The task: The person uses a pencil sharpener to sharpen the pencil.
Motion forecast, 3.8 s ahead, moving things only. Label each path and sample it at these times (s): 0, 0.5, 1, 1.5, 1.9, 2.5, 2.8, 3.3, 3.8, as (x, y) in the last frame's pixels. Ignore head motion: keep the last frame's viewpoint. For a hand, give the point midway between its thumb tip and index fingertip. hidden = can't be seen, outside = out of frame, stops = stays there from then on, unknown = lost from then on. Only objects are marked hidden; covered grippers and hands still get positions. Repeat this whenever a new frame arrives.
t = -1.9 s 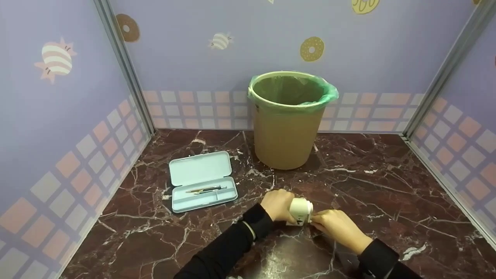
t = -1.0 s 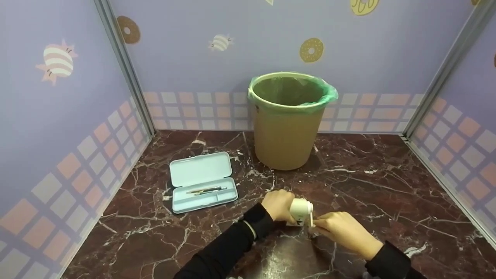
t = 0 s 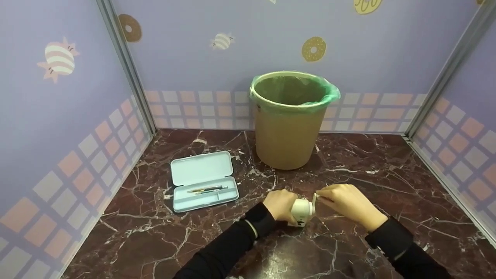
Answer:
right hand: (314, 194) (311, 191) (310, 196) (314, 211) (310, 217) (312, 225) (313, 226) (316, 211) (315, 195)

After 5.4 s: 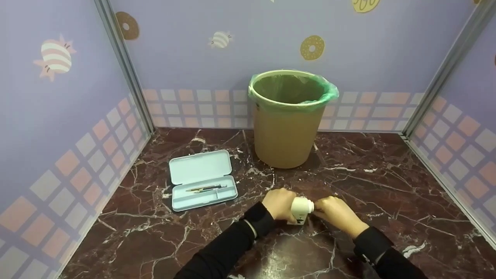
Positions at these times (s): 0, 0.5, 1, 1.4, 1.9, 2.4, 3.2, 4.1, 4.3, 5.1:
cream hand-crank pencil sharpener: (300, 210) (300, 210) (300, 211) (300, 210) (299, 211) (300, 210) (300, 210) (300, 210) (300, 210) (310, 202)
left hand: (290, 209) (290, 210) (290, 210) (289, 210) (289, 210) (290, 210) (290, 210) (290, 210) (290, 210) (303, 203)
right hand: (312, 210) (309, 217) (312, 223) (314, 219) (315, 197) (311, 189) (311, 211) (309, 214) (312, 210) (310, 199)

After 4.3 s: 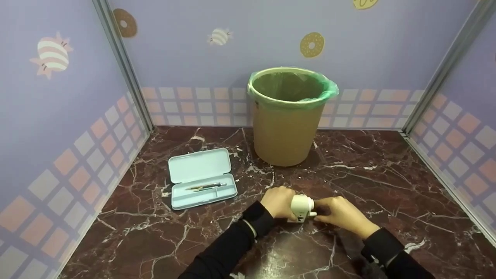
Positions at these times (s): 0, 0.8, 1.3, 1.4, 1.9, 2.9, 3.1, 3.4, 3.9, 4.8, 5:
cream hand-crank pencil sharpener: (300, 208) (310, 200) stops
left hand: (290, 208) (303, 201) (305, 197) (303, 194) (288, 194) (285, 193) (284, 193) (283, 193) (281, 193) stops
right hand: (312, 208) (310, 196) stops

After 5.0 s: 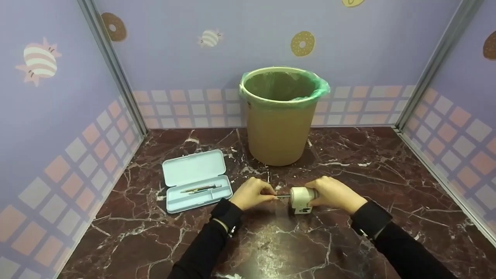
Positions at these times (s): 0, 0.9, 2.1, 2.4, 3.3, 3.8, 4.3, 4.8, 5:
dark wooden pencil: (279, 196) (264, 193) (283, 173) (282, 174) (284, 178) (277, 178) (274, 182) (272, 184) (270, 185)
left hand: (273, 194) (257, 192) (277, 178) (276, 179) (278, 181) (272, 178) (270, 181) (264, 182) (260, 184)
right hand: (306, 197) (305, 197) (304, 192) (298, 182) (281, 173) (278, 177) (274, 181) stops

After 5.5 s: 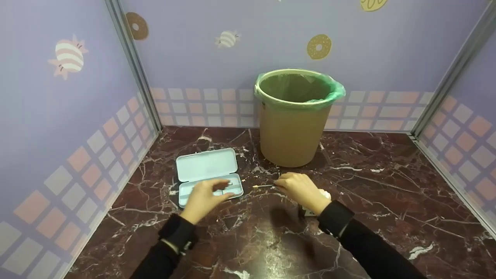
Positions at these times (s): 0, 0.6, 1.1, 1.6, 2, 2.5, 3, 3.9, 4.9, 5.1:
dark wooden pencil: (270, 186) (254, 182) (242, 177) (223, 177) (221, 177) (219, 180) (215, 181) stops
left hand: (229, 185) (184, 191) (186, 194) (186, 195) (187, 194) (187, 195) (186, 195) (187, 195) (263, 193) (268, 195)
right hand: (273, 183) (260, 181) (247, 176) (230, 173) (229, 174) (228, 174) (229, 175) (243, 179) (298, 190) (306, 194)

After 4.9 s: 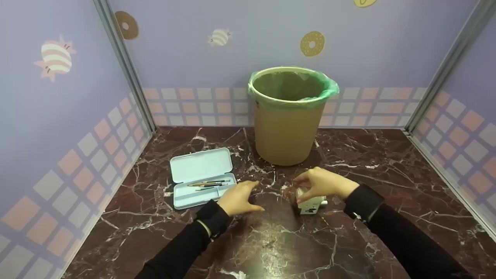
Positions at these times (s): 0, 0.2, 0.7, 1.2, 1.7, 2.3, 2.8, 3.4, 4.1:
cream hand-crank pencil sharpener: (309, 201) (308, 200) (309, 199) (301, 191) (294, 188) (291, 185) (292, 193) (293, 190) (294, 185)
left hand: (258, 192) (264, 194) (270, 196) (277, 192) (286, 190) (281, 189) (284, 197) (283, 191) (286, 189)
right hand: (293, 189) (301, 192) (304, 194) (300, 184) (295, 181) (294, 182) (297, 183) (295, 181) (298, 177)

